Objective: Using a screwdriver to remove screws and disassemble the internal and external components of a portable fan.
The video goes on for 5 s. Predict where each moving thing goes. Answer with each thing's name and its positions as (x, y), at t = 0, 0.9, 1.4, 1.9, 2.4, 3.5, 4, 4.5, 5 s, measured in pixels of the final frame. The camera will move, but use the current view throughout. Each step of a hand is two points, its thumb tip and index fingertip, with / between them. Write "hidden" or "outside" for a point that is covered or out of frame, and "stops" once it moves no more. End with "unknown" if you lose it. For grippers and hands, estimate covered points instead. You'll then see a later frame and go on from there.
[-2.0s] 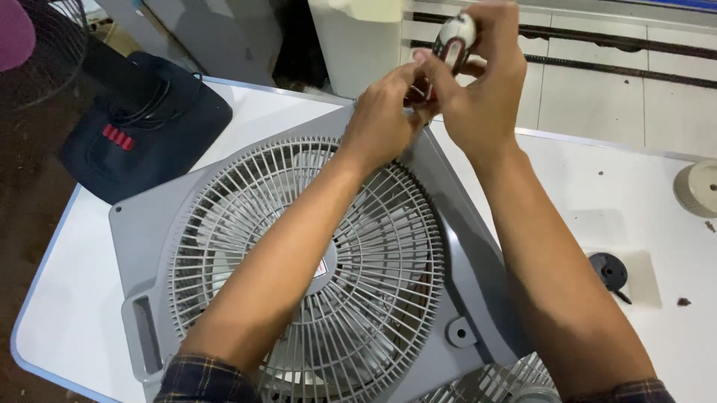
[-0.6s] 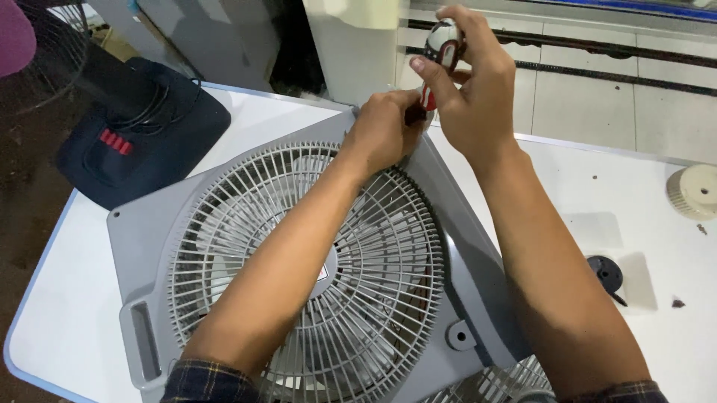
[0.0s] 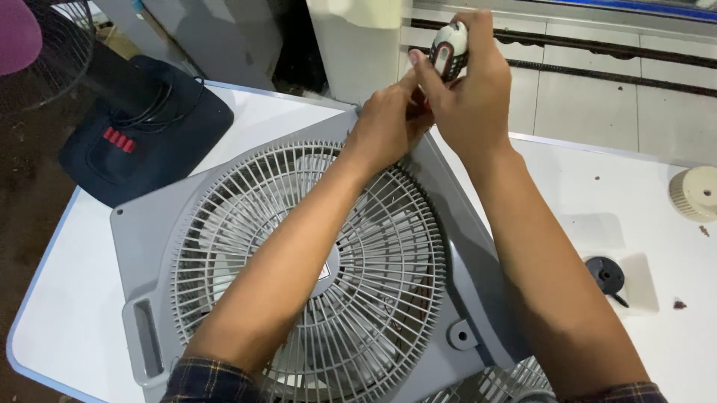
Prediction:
left hand: (427, 115)/(435, 84) (445, 101)/(432, 91) (443, 102)/(432, 91) (440, 101)/(430, 96) (445, 105)/(432, 89) (434, 100)/(428, 95) (433, 103)/(432, 84) (406, 119)/(434, 99) (408, 123)/(423, 125)
right hand: (416, 54)/(448, 35) (433, 50)/(464, 38) (458, 47)/(455, 2) (445, 49)/(437, 21) (439, 52)/(442, 25) (431, 60)/(437, 20) (424, 60)/(452, 32) (435, 50)/(465, 25) (418, 57)/(451, 36)

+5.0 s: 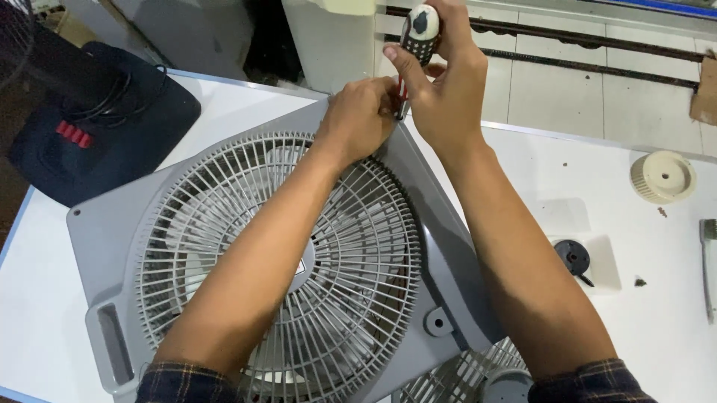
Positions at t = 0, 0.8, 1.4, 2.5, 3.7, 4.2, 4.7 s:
left hand: (381, 112)/(396, 114) (370, 116)/(396, 108) (405, 111)/(406, 111) (405, 92)/(406, 65) (408, 97)/(404, 71) (407, 95)/(406, 65) (398, 109)/(409, 77)
right hand: (386, 43)/(419, 21) (394, 40)/(424, 19) (408, 39)/outside (391, 41)/(423, 23) (396, 49)/(415, 27) (398, 48)/(407, 20) (397, 49)/(409, 22)

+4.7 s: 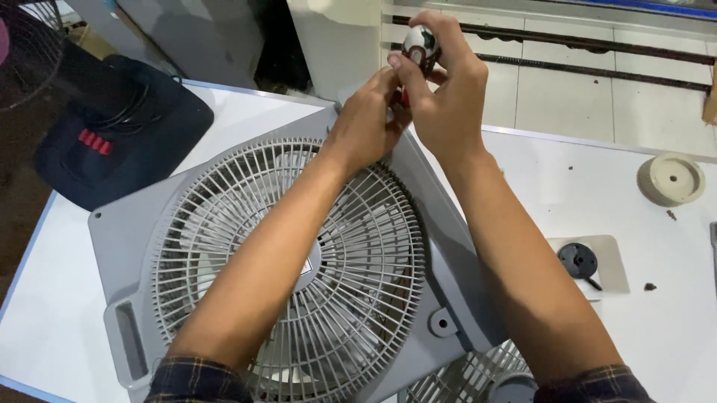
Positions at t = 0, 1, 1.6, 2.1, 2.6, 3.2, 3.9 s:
screwdriver with stars-and-stripes handle: (414, 65) (413, 67) (417, 67) (459, 65) (453, 66) (467, 64) (464, 68)
left hand: (401, 114)/(411, 83) (404, 108)/(407, 90) (408, 109)/(414, 97) (399, 115)/(412, 113) (398, 122)/(410, 118) (398, 113)/(410, 111) (403, 109)/(410, 103)
right hand: (398, 57)/(408, 32) (394, 58)/(421, 37) (396, 63)/(425, 34) (461, 20)/(489, 7) (465, 17)/(488, 5) (490, 10)/(511, 15) (476, 14)/(498, 18)

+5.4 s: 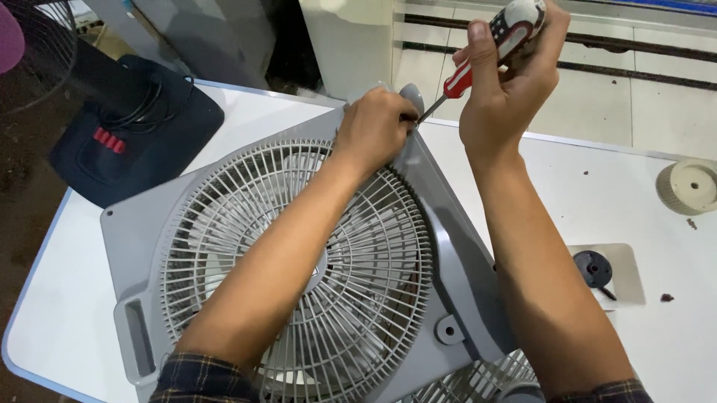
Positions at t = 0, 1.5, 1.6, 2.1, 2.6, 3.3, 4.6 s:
screwdriver with stars-and-stripes handle: (470, 71) (420, 66) (423, 68) (417, 74) (418, 72) (427, 87) (425, 75)
left hand: (405, 121)/(420, 119) (415, 118)/(402, 132) (409, 115)/(416, 100) (418, 117)/(418, 89) (411, 88)/(420, 100) (417, 126)/(412, 99) (416, 118)/(415, 113)
right hand: (482, 18)/(504, 21) (411, 51)/(421, 19) (402, 52)/(432, 32) (416, 42)/(414, 23) (415, 43)/(419, 24) (415, 38)/(451, 61) (418, 74)/(456, 56)

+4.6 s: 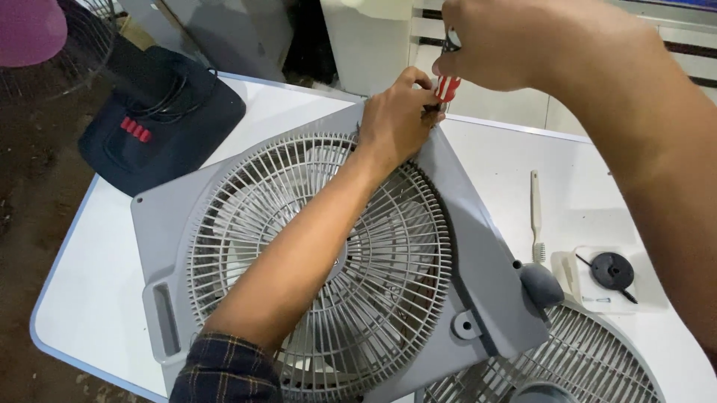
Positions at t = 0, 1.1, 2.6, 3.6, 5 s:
left hand: (438, 113)/(436, 108) (436, 110)/(431, 113) (422, 117)/(430, 116) (442, 107)/(436, 96) (430, 115)/(441, 102)
right hand: (444, 68)/(483, 50) (447, 62)/(477, 48) (437, 64)/(461, 42) (436, 71)/(446, 46) (447, 53)/(472, 22)

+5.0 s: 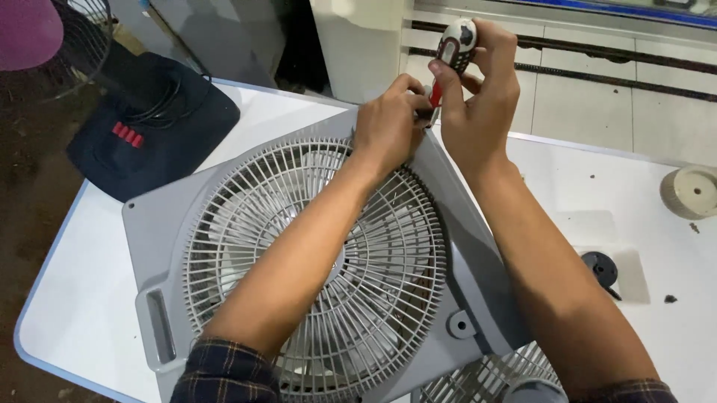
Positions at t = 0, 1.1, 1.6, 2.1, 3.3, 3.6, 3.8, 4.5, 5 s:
screwdriver with stars-and-stripes handle: (446, 69) (439, 74) (440, 73) (439, 70) outside outside (685, 292) (699, 286) (689, 284)
left hand: (421, 121)/(431, 109) (431, 117)/(428, 114) (426, 115)/(424, 114) (430, 115)/(426, 110) (425, 127)/(426, 122) (576, 216)/(581, 221) (589, 265)/(587, 274) (558, 260)/(570, 268) (561, 256)/(577, 262)
right hand: (437, 62)/(461, 34) (436, 67)/(439, 29) (431, 62)/(456, 36) (426, 64)/(466, 43) outside outside (689, 281)/outside outside (713, 272)/outside

